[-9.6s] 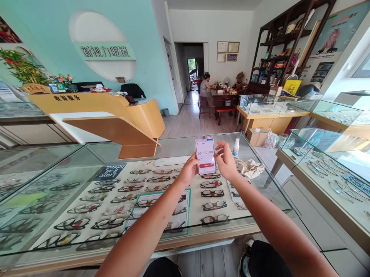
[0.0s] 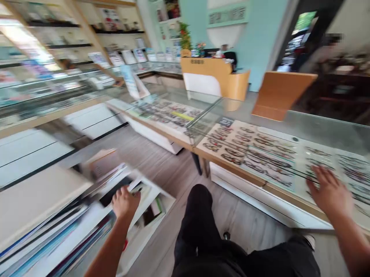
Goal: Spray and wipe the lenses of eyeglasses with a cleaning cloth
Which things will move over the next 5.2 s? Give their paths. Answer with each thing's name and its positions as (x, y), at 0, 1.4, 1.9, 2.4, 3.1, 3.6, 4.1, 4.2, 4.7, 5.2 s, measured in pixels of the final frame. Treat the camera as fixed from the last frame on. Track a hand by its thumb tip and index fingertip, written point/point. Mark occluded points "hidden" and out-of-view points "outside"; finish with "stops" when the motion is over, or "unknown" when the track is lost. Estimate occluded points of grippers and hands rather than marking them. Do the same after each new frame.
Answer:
white drawer with wooden front: (306, 206) (306, 206) (306, 206) (306, 206) (306, 206) (306, 206) (311, 200) (311, 200) (325, 214) (338, 229)
left hand: (140, 189)/(133, 184) (272, 163)/(274, 149) (269, 165)/(272, 150) (269, 166)/(274, 151) (275, 170)/(262, 155) (281, 191)/(277, 191) (285, 188)/(283, 192) (285, 187)/(282, 191) (282, 208)/(280, 211) unknown
right hand: (309, 177)/(314, 165) outside (299, 224)/(295, 218) unknown

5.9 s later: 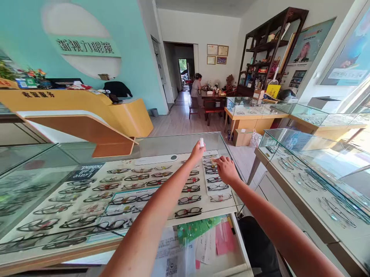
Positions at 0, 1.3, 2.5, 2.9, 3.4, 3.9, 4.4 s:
small white spray bottle: (202, 144) (125, 184) (88, 183) (90, 191) stops
beige cleaning cloth: (216, 162) (221, 162) (161, 183) stops
glass display case door: (205, 239) (205, 239) (186, 263) (199, 265) stops
black-framed eyeglasses: (217, 187) (217, 187) (217, 187) (217, 187) (217, 187) (222, 186) (223, 194)
left hand: (208, 146)/(205, 146) (114, 168)/(124, 181) (96, 182)/(77, 186) (127, 198)/(98, 201) (221, 206)/(224, 203) (224, 197)/(222, 198) (223, 204)/(221, 205)
right hand: (219, 165)/(215, 162) (220, 165)/(218, 162) (153, 251)/(155, 247) (206, 205)/(205, 206) (227, 173)/(228, 169) stops

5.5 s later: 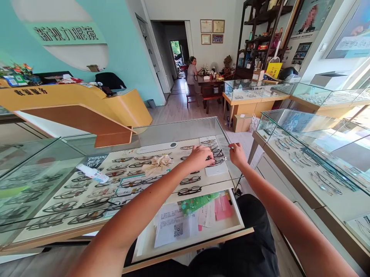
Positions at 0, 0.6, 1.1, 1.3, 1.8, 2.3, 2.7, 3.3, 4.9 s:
blue-framed eyeglasses: hidden hidden hidden hidden (210, 154) (210, 159) (218, 176) (213, 162) (209, 142)
left hand: (214, 161)/(211, 162) (213, 158)/(212, 158) (220, 197)/(221, 197) (214, 170)/(215, 169) (220, 156)/(216, 159) (220, 159)/(217, 159) (216, 178)/(216, 179) (209, 163)/(206, 164) (214, 180)/(215, 180)

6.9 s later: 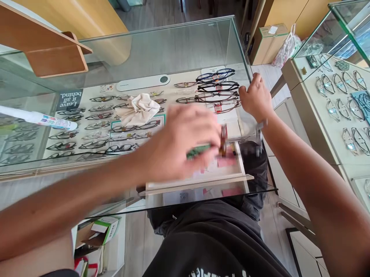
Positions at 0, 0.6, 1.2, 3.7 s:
dark thin-framed eyeglasses: (234, 138) (215, 58) (216, 59) (209, 68)
left hand: (216, 147)/(214, 152) (210, 62)/(207, 61) (212, 66)/(208, 53) (221, 120)/(218, 117)

